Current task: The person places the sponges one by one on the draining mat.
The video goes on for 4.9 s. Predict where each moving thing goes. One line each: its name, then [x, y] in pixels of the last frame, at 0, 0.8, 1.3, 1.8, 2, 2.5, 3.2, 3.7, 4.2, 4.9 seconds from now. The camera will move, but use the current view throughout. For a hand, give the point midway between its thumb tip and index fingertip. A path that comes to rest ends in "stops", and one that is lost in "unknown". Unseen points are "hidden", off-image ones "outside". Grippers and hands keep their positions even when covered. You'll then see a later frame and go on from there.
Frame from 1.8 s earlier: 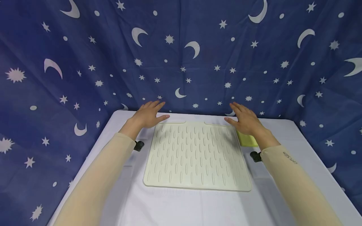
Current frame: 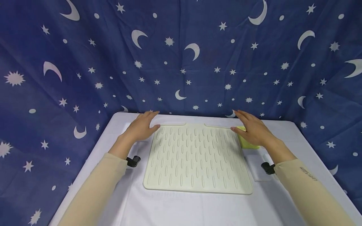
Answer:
left hand: [159, 119] [156, 125] [154, 130] [154, 135] [153, 137] [153, 142] [152, 146] stops
right hand: [232, 120] [235, 124] [238, 126] [241, 130] [242, 131] [244, 133] [248, 139] [248, 142] [251, 149] [254, 159]

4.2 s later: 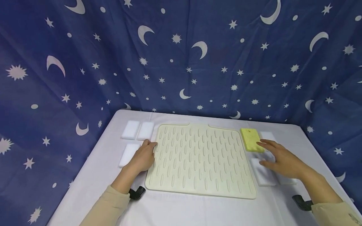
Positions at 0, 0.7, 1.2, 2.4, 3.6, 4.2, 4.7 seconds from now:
white sponge: [264, 172] [264, 172] [264, 172] [262, 171] [256, 157] [246, 146] [239, 141]
right hand: [257, 152] [259, 163] [260, 168] [257, 172] [250, 157] [241, 146] [235, 141]

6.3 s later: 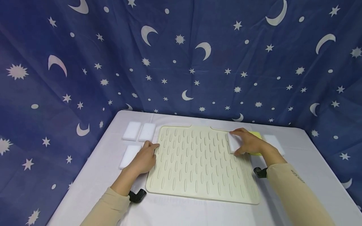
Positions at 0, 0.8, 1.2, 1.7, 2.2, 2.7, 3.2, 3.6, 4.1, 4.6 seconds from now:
yellow sponge: [256, 138] [256, 138] [256, 138] [256, 138] [256, 138] [256, 138] [249, 141] stops
right hand: [232, 143] [235, 142] [240, 142] [245, 142] stops

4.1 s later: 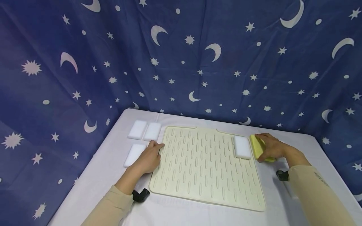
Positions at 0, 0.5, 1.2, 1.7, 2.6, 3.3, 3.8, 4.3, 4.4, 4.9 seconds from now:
yellow sponge: [260, 148] [260, 147] [261, 145] [262, 147] [260, 154] [259, 162] [255, 167] [253, 172] [252, 173] [249, 176]
right hand: [254, 147] [254, 146] [256, 144] [256, 146] [255, 153] [253, 161] [250, 167] [248, 172] [247, 173] [244, 176]

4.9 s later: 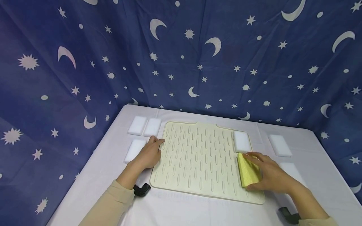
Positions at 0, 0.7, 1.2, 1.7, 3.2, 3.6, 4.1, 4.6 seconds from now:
right hand: [244, 171] [241, 172] [240, 172] [241, 172] [258, 169] [267, 169] [275, 172] [282, 175]

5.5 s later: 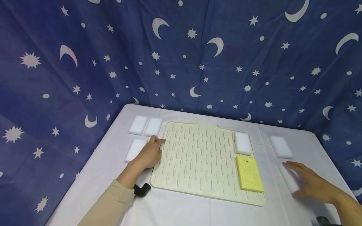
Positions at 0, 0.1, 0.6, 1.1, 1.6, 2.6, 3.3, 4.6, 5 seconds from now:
white sponge: [293, 178] [293, 178] [292, 178] [288, 172] [282, 166] [269, 154] [255, 147] [233, 140] [230, 139]
right hand: [286, 179] [286, 179] [285, 178] [279, 173] [273, 166] [260, 155] [247, 147] [227, 139] [224, 137]

